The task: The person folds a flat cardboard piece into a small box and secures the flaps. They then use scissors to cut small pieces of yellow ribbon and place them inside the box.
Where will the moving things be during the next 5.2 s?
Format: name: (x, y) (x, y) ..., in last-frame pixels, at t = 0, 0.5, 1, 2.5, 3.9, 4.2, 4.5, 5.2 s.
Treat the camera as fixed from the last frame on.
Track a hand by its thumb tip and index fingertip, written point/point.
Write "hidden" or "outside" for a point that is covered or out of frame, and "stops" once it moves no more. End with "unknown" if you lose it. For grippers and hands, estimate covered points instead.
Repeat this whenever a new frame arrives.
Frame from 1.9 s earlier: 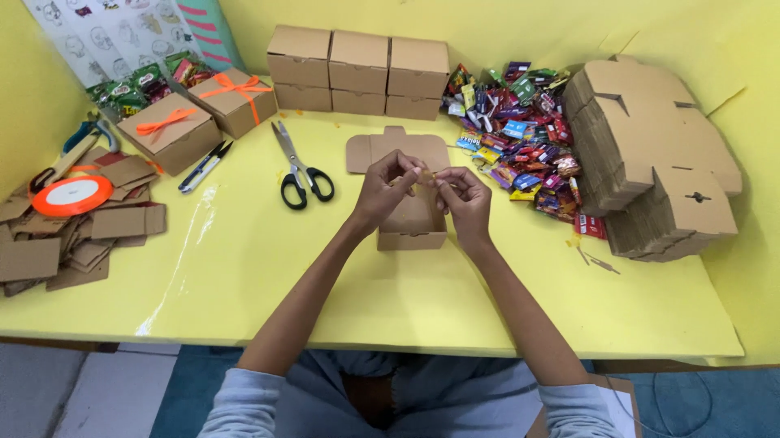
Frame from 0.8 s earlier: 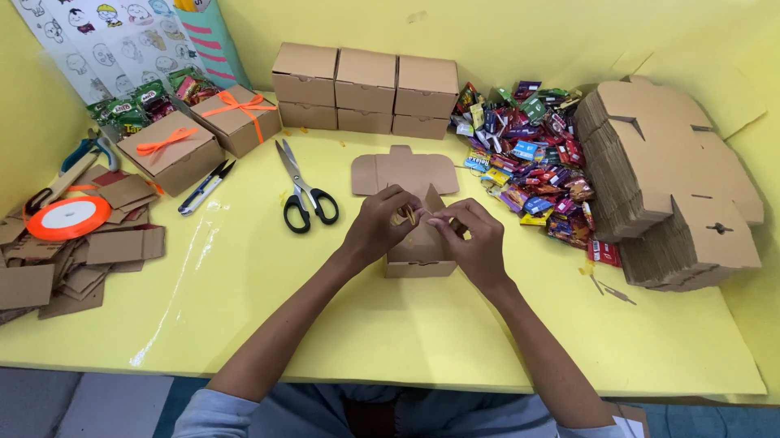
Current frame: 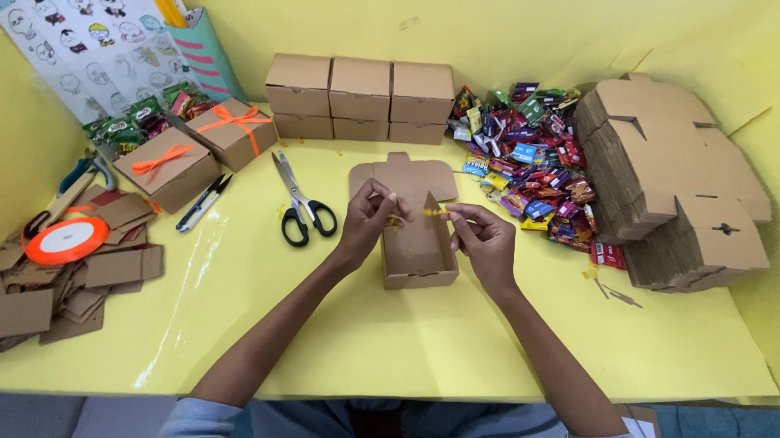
thin yellow ribbon strip: (429, 213) (426, 197) (467, 205) (427, 231) (412, 215) (416, 226) stops
left hand: (393, 194)/(391, 198) (364, 177)/(364, 178) (407, 203)/(426, 196) (341, 152)/(363, 134) (419, 215)/(416, 211) (420, 225)/(413, 222) (418, 225)/(411, 227) (419, 235)/(414, 226)
right hand: (455, 215)/(449, 209) (493, 196)/(487, 190) (481, 202)/(472, 202) (446, 224)/(429, 241) (420, 223)/(419, 207) (420, 229)/(418, 222) stops

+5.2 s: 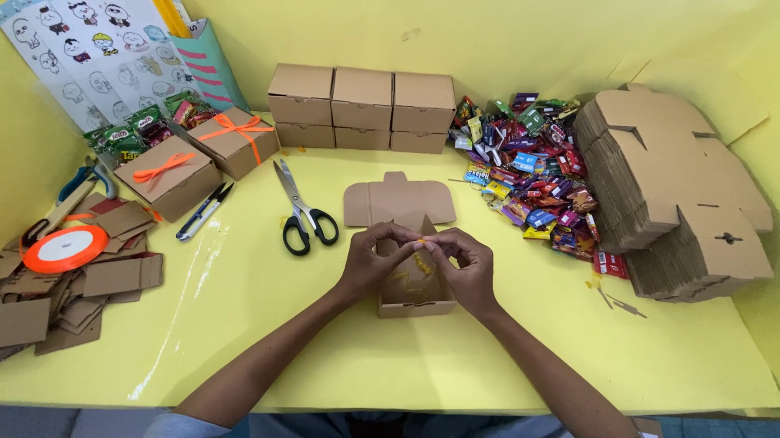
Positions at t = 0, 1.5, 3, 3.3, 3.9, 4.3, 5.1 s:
thin yellow ribbon strip: (420, 243) (412, 238) (415, 235) (410, 233) stops
left hand: (423, 247)/(419, 238) (414, 238)/(413, 237) (416, 242)/(417, 229) (411, 234)/(415, 227) (401, 230)/(400, 232) (404, 234)/(400, 238) (392, 235)/(400, 228)
right hand: (428, 244)/(424, 239) (425, 245)/(420, 234) (414, 230)/(416, 234) (412, 233)/(412, 232) (412, 235)/(414, 234) (415, 236)/(420, 230) (421, 240)/(424, 234)

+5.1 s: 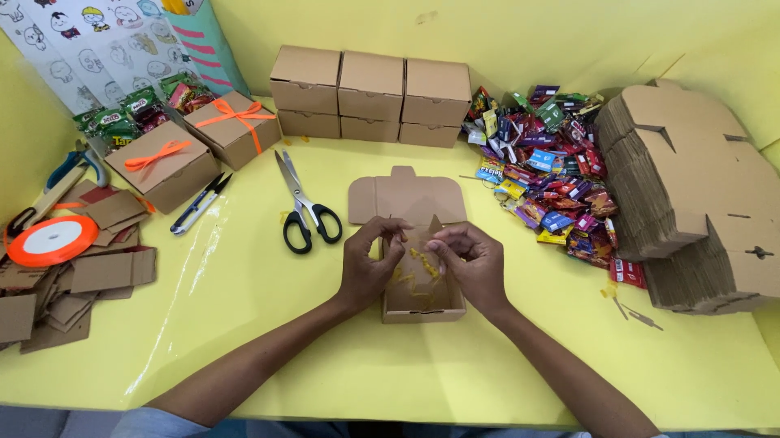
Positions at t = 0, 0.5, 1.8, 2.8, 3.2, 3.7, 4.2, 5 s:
thin yellow ribbon strip: (418, 241) (428, 236) (450, 220) (437, 227) (445, 224) (428, 219) (444, 229) (434, 228)
left hand: (400, 237)/(409, 230) (392, 234)/(408, 236) (443, 221)/(448, 213) (415, 209)/(418, 209) (444, 223)/(443, 219) (409, 198)/(412, 200) (416, 204)/(415, 200) (425, 210)/(426, 213)
right hand: (431, 244)/(434, 236) (439, 238)/(439, 235) (455, 213)/(462, 214) (457, 227)/(455, 223) (445, 233)/(445, 216) (446, 231)/(441, 224) (457, 231)/(450, 221) (450, 237)/(447, 232)

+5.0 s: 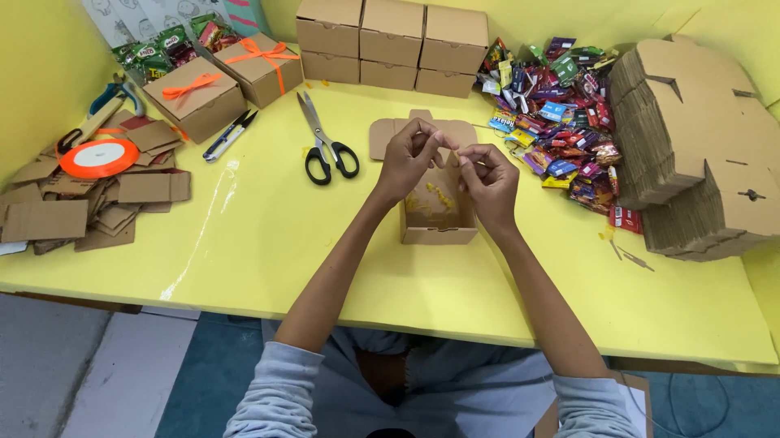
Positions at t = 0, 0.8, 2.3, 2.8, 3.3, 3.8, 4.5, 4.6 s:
thin yellow ribbon strip: (448, 150) (460, 157) (452, 157) (458, 164) (451, 163) (453, 165) (443, 163) (447, 158)
left hand: (441, 132)/(442, 136) (453, 156)/(453, 143) (437, 164)/(436, 159) (452, 173)/(460, 164) (437, 162)/(442, 160) (452, 173)/(453, 166) (439, 158)/(435, 156) (433, 153)/(428, 155)
right hand: (463, 158)/(460, 153) (464, 160)/(467, 155) (459, 158)/(462, 153) (457, 161)/(464, 162) (458, 161)/(459, 158) (452, 161)/(455, 160) (454, 167)/(462, 172) (457, 162)/(460, 166)

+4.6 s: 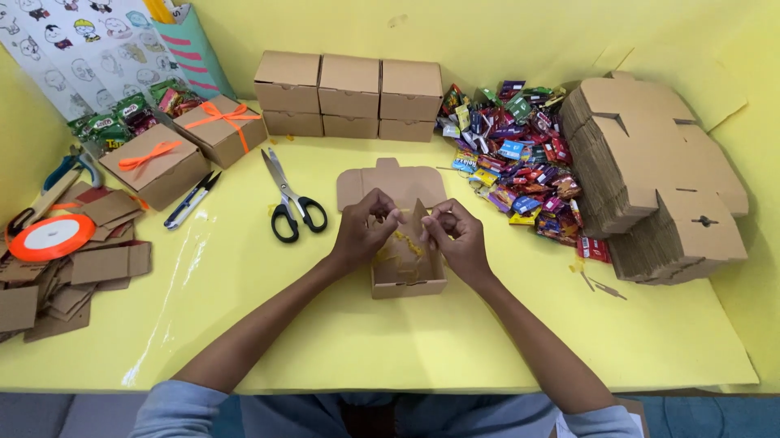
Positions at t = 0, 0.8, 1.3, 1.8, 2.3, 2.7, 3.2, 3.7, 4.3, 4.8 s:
thin yellow ribbon strip: (414, 215) (408, 222) (407, 215) (411, 222) (402, 219) (393, 213) (399, 211) (392, 209) (377, 181) (373, 177)
left hand: (400, 212)/(395, 214) (399, 212)/(399, 211) (361, 178)/(363, 183) (405, 216)/(403, 210) (403, 221)/(405, 211) (399, 221)/(394, 201) (388, 208)/(389, 206) (386, 207)/(389, 202) (346, 166)/(346, 165) (350, 164)/(347, 163)
right hand: (425, 219)/(428, 222) (418, 226)/(412, 222) (418, 226)/(416, 219) (420, 225)/(417, 218) (407, 217)/(408, 214) (394, 211)/(398, 204) (408, 211)/(404, 208) (399, 212)/(393, 197) (416, 203)/(405, 208) (411, 195)/(414, 214)

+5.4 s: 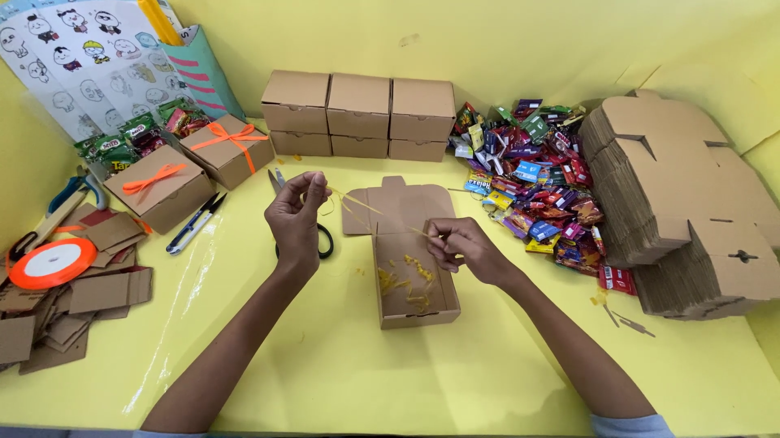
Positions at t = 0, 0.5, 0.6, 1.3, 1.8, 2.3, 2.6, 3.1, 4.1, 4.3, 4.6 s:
thin yellow ribbon strip: (375, 212) (367, 206) (371, 206) (431, 200) (498, 190) (452, 225) (419, 293) stops
small yellow ribbon scrap: (297, 158) (297, 158) (297, 158) (297, 158) (297, 160) (297, 161) (297, 162) (410, 195) (403, 236) stops
left hand: (321, 178)/(320, 176) (294, 169)/(293, 168) (301, 171)/(300, 170) (422, 196)/(420, 184) (365, 127)/(372, 119) (288, 178)/(291, 184) (289, 177)/(295, 169) (410, 196)/(414, 188) (399, 236)/(398, 232) (398, 238)/(395, 236) (393, 241)/(394, 241)
right hand: (442, 247)/(441, 251) (448, 239)/(452, 256) (455, 244)/(459, 258) (452, 235)/(437, 187) (490, 168)/(457, 181) (439, 202)/(418, 215) (437, 260)/(404, 258) (422, 191)/(416, 169) (414, 240)/(411, 241) (412, 245)/(418, 247) (410, 240)/(421, 235)

